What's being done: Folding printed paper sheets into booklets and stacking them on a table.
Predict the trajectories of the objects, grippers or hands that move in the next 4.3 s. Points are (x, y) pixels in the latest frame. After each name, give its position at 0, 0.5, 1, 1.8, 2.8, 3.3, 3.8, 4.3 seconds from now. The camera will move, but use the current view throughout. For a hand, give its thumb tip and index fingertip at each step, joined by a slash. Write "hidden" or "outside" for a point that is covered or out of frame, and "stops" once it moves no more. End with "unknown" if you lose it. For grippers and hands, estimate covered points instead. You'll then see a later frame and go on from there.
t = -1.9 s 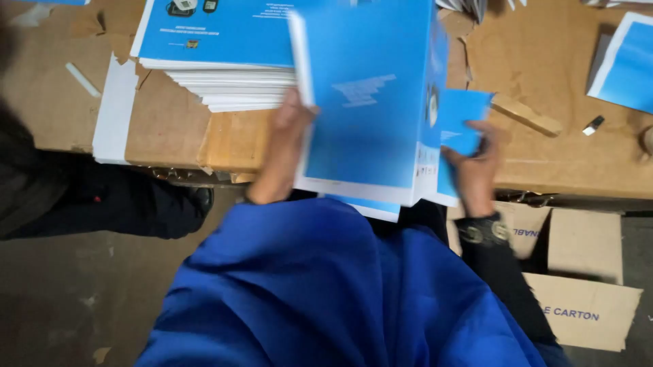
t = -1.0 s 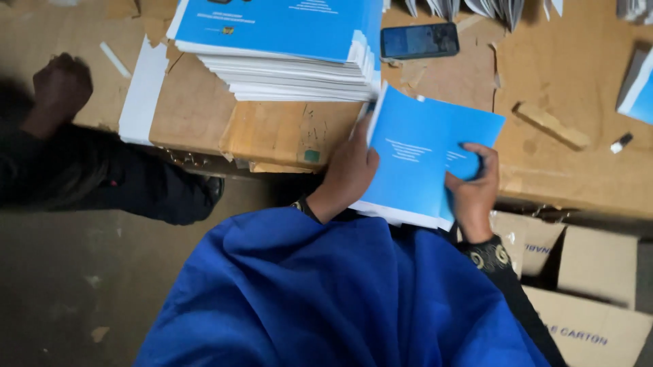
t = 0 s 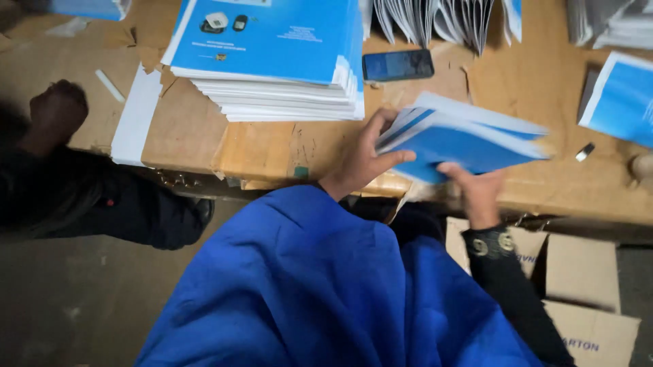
bunch of folded blue booklet covers: (459, 141) (443, 122) (439, 121) (432, 122) outside outside hidden hidden
wooden creasing stick: (512, 125) (505, 120) (469, 154) (513, 96) hidden hidden (515, 112) (515, 112)
batch of flat blue printed sheets: (263, 39) (263, 39) (263, 39) (263, 39) (263, 39) (263, 39) (258, 26) (257, 30)
left hand: (418, 156)/(405, 118) (428, 131)/(403, 97) (445, 192)/(463, 179) (435, 189)/(445, 177) (360, 135)/(367, 116) (293, 118)/(302, 107) (252, 71)/(254, 63) (242, 63)/(224, 73)
right hand: (428, 160)/(472, 139) (505, 126)/(514, 111) (468, 162)/(471, 149) (503, 113)/(521, 100) outside outside (319, 92)/(318, 79) (318, 86)/(320, 64)

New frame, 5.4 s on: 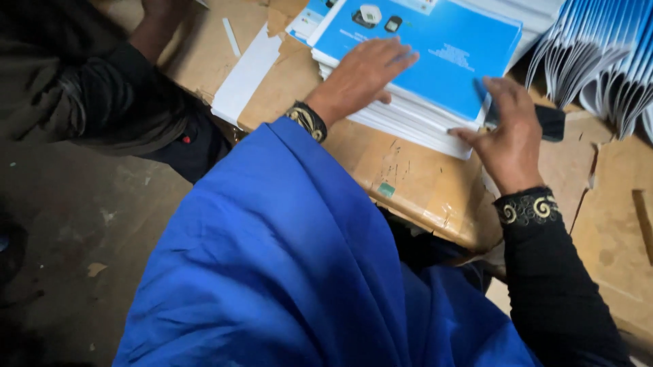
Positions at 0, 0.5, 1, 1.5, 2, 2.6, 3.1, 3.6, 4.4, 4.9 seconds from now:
batch of flat blue printed sheets: (423, 51) (430, 39) (438, 31) (450, 70) (462, 161) (559, 270) (558, 244) (552, 235) (572, 242) (567, 239)
left hand: (386, 99)/(416, 55) (393, 87)/(423, 43) (392, 88)/(420, 47) (414, 119)/(447, 94) (476, 215)/(478, 206) (563, 326)/(604, 347) (547, 290)/(598, 306) (516, 289)/(524, 272) (457, 219)/(453, 192) (447, 211)/(463, 199)
right hand: (452, 133)/(484, 78) (471, 102)/(509, 64) (477, 103)/(551, 57) (639, 221)/(629, 212) (542, 166)/(540, 142) (648, 299)/outside outside (624, 325)/(635, 319) (564, 311)/(589, 290) (538, 294)/(557, 276)

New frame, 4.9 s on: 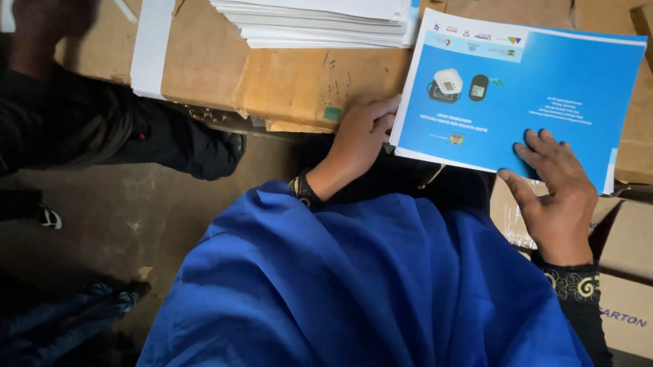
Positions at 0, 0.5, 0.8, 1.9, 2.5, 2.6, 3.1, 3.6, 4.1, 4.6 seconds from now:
batch of flat blue printed sheets: (520, 100) (518, 111) (515, 112) (508, 116) (519, 107) stops
small set of blue booklet cover sheets: hidden (524, 107) (526, 109) (518, 109) (524, 102) (524, 106) (614, 89) (586, 81) (514, 78) (504, 108)
left hand: (387, 115)/(403, 96) (408, 118)/(416, 97) (416, 123)/(423, 98) (409, 123)/(418, 95) (434, 106)/(448, 114) (440, 107)/(452, 113) (463, 6)/outside (457, 59)/(453, 16) (476, 106)/(462, 102) (464, 127)/outside
right hand: (501, 174)/(518, 147) (421, 161)/(446, 115) (428, 160)/(443, 126) (443, 150)/(445, 139) (431, 157)/(447, 127) (442, 157)/(458, 126) outside (645, 113)/outside (448, 158)/(489, 100) (505, 163)/(561, 130)

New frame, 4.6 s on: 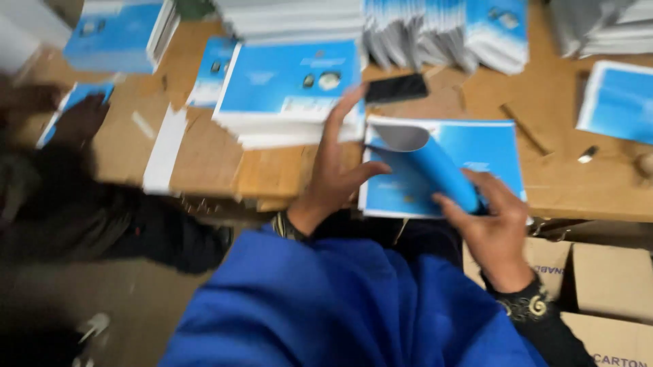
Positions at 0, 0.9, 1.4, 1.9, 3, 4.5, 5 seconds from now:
wooden creasing stick: (524, 129) (524, 129) (524, 129) (524, 129) (524, 129) (441, 145) (462, 177)
small set of blue booklet cover sheets: (423, 163) (421, 203) (425, 205) (442, 193) (417, 176) stops
left hand: (393, 171)/(358, 90) (411, 193)/(408, 190) (422, 192)/(417, 193) (379, 165)/(390, 160) (414, 174)/(405, 155) (432, 198)/(416, 149) (434, 199)/(406, 147)
right hand: (436, 199)/(460, 172) (425, 216)/(439, 193) (428, 201)/(438, 203) (469, 181)/(481, 164) (414, 178)/(424, 135) (443, 150)/(442, 141) (472, 177)/(458, 173)

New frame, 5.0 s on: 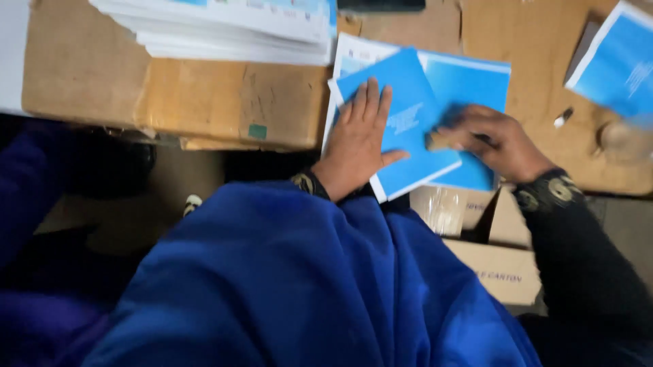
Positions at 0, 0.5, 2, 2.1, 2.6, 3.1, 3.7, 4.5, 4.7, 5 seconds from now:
wooden creasing stick: (449, 139) (531, 109) (586, 160) stops
small set of blue booklet cover sheets: (396, 122) (403, 132) (424, 106) (427, 119) (417, 137) (412, 140) (407, 143) (357, 103) (441, 143) (423, 160)
left hand: (408, 155)/(388, 86) (406, 158)/(391, 90) (370, 111)/(369, 87) (370, 117)/(369, 86) (362, 122)/(369, 93) (359, 122)/(365, 93) (360, 125)/(367, 93) (336, 109)/(337, 81) (374, 136)/(376, 113) (395, 147)/(398, 128)
right hand: (459, 138)/(444, 131) (527, 117)/(534, 90) (431, 182)/(466, 154) (477, 161)/(510, 135) (467, 172)/(458, 174) (468, 171)/(453, 185) (465, 171)/(450, 189) (644, 179)/(617, 206) (500, 169)/(496, 181) (490, 179)/(477, 195)

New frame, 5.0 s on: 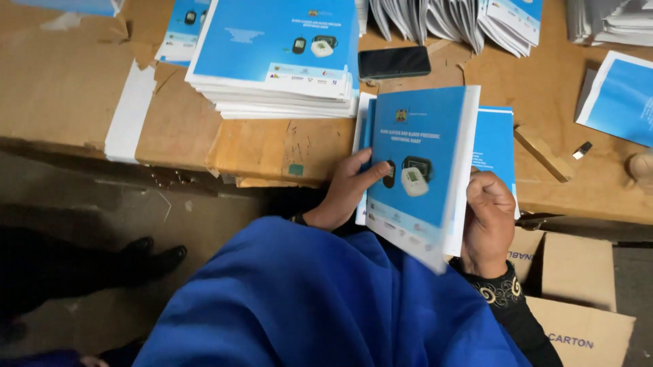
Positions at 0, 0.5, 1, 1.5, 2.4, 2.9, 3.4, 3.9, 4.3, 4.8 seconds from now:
wooden creasing stick: (543, 154) (543, 154) (543, 154) (543, 154) (543, 154) (543, 154) (526, 133) (390, 171) (405, 139) (542, 132)
small set of blue booklet cover sheets: (418, 171) (415, 171) (380, 141) (418, 160) (432, 128) (413, 138) (407, 137) (400, 131) (397, 131) (402, 136)
left hand: (393, 161)/(398, 150) (390, 157)/(395, 156) (351, 141)/(349, 131) (387, 165)/(369, 132) (391, 152)/(387, 138) (409, 202)/(423, 178) (406, 208)/(411, 189) (405, 198)/(398, 199) (399, 200)/(401, 196) (407, 216)/(401, 186)
right hand: (473, 181)/(469, 198) (470, 176)/(468, 189) (641, 183)/(618, 222) (463, 170)/(461, 179) (534, 148)/(547, 134) (423, 164)/(440, 162) (526, 129)/(536, 134) (401, 188)/(410, 177) (423, 155)/(430, 152) (549, 131)/(554, 127)

